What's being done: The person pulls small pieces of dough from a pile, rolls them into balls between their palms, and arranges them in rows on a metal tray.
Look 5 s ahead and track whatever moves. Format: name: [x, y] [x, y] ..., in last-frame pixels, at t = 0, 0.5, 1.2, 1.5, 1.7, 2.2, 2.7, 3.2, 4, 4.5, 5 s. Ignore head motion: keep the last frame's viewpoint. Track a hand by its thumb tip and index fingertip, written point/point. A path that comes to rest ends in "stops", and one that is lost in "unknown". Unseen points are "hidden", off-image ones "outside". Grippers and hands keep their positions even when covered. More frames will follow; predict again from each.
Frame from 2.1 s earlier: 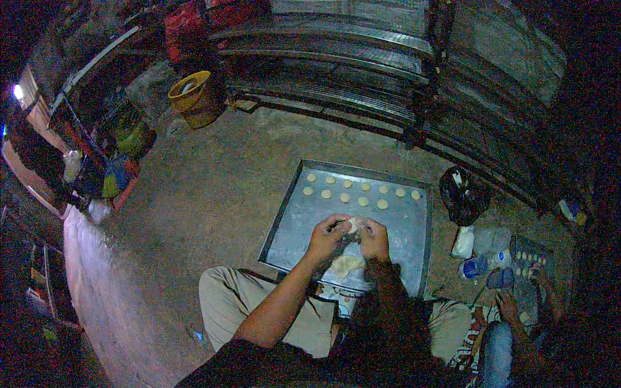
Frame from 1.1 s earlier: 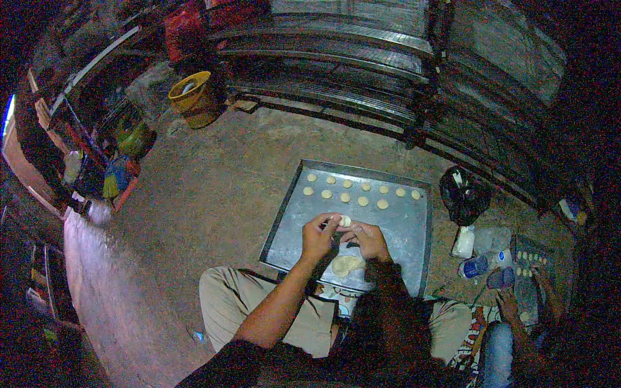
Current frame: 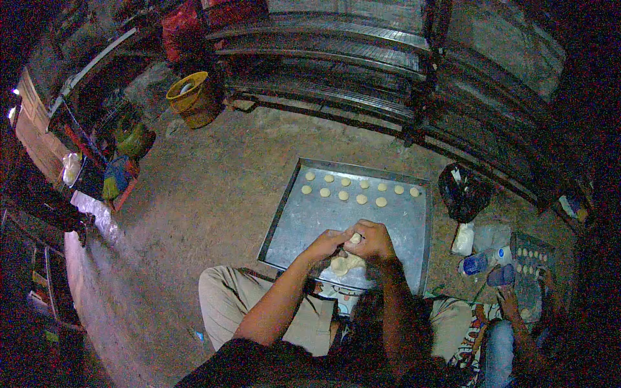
small dough ball: [355, 238] [349, 233] [353, 236] [352, 244] [346, 245] [342, 252] [359, 235] [362, 220] [328, 231] [325, 227] [331, 225]
left hand: [350, 232]/[354, 242] [345, 229]/[344, 238] [344, 234]/[349, 238] [351, 241]/[357, 243] [344, 244]/[348, 238] [335, 247]/[341, 248] [360, 237]/[358, 231] [357, 215]/[363, 210] [324, 225]/[328, 223] [319, 223]/[324, 223] [330, 228]/[336, 220]
right hand: [347, 245]/[352, 233] [341, 243]/[345, 229] [345, 244]/[351, 229] [348, 255]/[347, 235] [343, 255]/[341, 235] [339, 256]/[341, 247] [366, 230]/[361, 234] [368, 218]/[358, 224] [332, 231]/[328, 226] [326, 231]/[329, 222] [337, 227]/[335, 227]

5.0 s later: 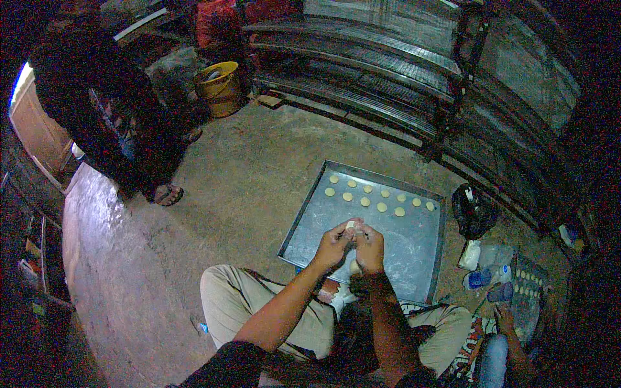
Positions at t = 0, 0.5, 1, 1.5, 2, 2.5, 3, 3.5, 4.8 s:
small dough ball: [350, 226] [355, 228] [358, 228] [344, 230] [352, 235] [335, 227] hidden hidden hidden
left hand: [351, 229]/[356, 221] [352, 226]/[363, 224] [356, 228]/[366, 224] [339, 221]/[350, 222] [351, 227]/[362, 224] [333, 220]/[347, 220] [351, 231]/[354, 225] [336, 210]/[355, 202] [354, 224]/[364, 210]
right hand: [356, 228]/[353, 228] [353, 229]/[345, 234] [360, 228]/[353, 231] [352, 228]/[342, 228] [357, 228]/[351, 227] [344, 230]/[336, 232] [361, 222]/[347, 225] [376, 215]/[377, 200] [353, 234]/[364, 216]

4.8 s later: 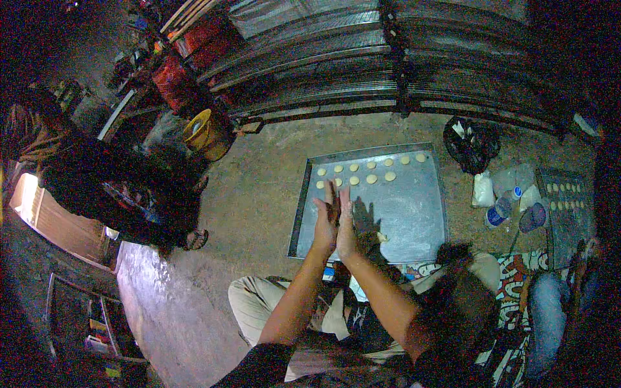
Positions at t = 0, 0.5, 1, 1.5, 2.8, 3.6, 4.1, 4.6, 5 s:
small dough ball: hidden hidden [349, 228] hidden [327, 233] [377, 180] [409, 173] [409, 171] [403, 172]
left hand: [326, 204]/[340, 189] [327, 206]/[342, 187] [329, 205]/[348, 187] [317, 210]/[346, 190] [319, 211]/[354, 191] [365, 225]/[363, 213] [390, 247]/[384, 235] [389, 244]/[383, 232] [377, 226]/[378, 227]
right hand: [338, 214]/[347, 194] [352, 200]/[349, 178] [352, 200]/[362, 182] [343, 201]/[355, 180] [359, 202]/[361, 195] [389, 191]/[390, 188] [417, 181]/[418, 174] [418, 178]/[422, 170] [402, 189]/[404, 176]

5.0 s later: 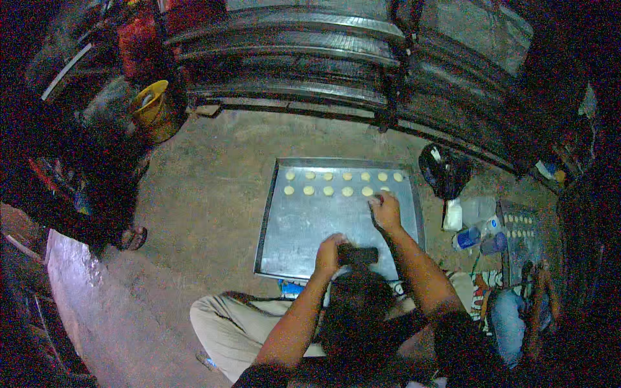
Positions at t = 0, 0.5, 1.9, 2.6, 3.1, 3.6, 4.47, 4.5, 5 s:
large lump of dough: hidden [345, 248] [354, 237] [347, 241] [342, 241] [348, 251] [340, 245] stops
small dough ball: hidden hidden hidden hidden [353, 238] [358, 209] [357, 224] [355, 226] [347, 236]
right hand: [369, 207]/[373, 194] [348, 248]/[346, 236] [354, 235]/[356, 232] [350, 240]/[346, 235] [346, 242]/[345, 235] [370, 211]/[358, 210] [354, 227]/[354, 227] [351, 229]/[352, 229] [341, 240]/[348, 244]

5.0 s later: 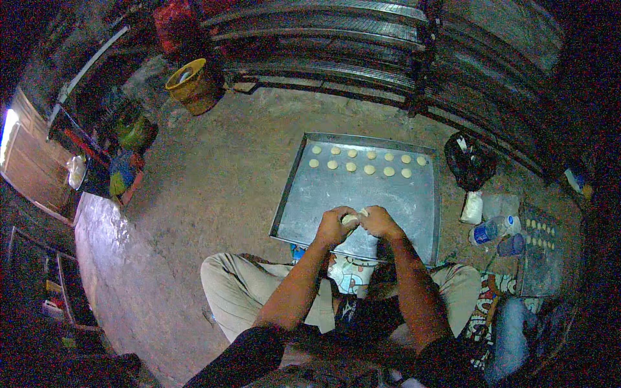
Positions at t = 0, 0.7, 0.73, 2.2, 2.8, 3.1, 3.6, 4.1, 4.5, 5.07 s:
small dough ball: [365, 212] [364, 194] [360, 196] [358, 204] [348, 197] [354, 194] [356, 194] [352, 201] [348, 203] [354, 203]
left hand: [359, 220]/[354, 215] [353, 205]/[354, 200] [352, 206]/[355, 200] [350, 202]/[357, 208] [341, 195]/[340, 198] [345, 197]/[348, 200] [350, 199]/[353, 193] [346, 200]/[351, 202] [347, 203]/[352, 204] [351, 202]/[355, 207]
right hand: [358, 216]/[365, 221] [366, 196]/[363, 193] [362, 197]/[361, 195] [355, 207]/[358, 198] [349, 206]/[347, 208] [354, 201]/[360, 190] [357, 201]/[362, 194] [353, 205]/[354, 197] [350, 212]/[350, 197] [357, 207]/[358, 201]

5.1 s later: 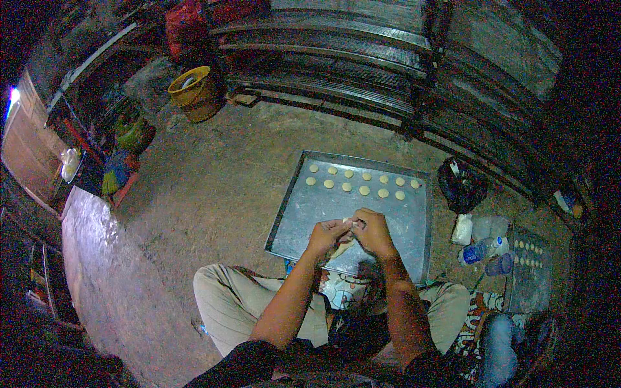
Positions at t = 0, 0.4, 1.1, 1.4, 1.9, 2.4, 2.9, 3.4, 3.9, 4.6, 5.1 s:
small dough ball: [348, 222] [342, 221] [339, 229] [338, 222] [349, 219] [345, 221] [338, 222] [345, 223] [336, 215] [344, 223] [347, 227]
left hand: [345, 221]/[349, 226] [339, 217]/[338, 220] [332, 218]/[346, 225] [330, 215]/[340, 222] [344, 220]/[347, 219] [337, 214]/[346, 218] [341, 220]/[345, 224] [339, 215]/[345, 219] [337, 215]/[337, 213] [339, 219]/[343, 222] [341, 220]/[346, 229]
right hand: [351, 226]/[352, 220] [346, 228]/[346, 214] [337, 237]/[341, 225] [337, 229]/[340, 218] [352, 214]/[354, 220] [343, 231]/[343, 215] [346, 229]/[346, 219] [346, 225]/[347, 219] [345, 221]/[347, 218] [342, 232]/[345, 219] [344, 233]/[344, 221]

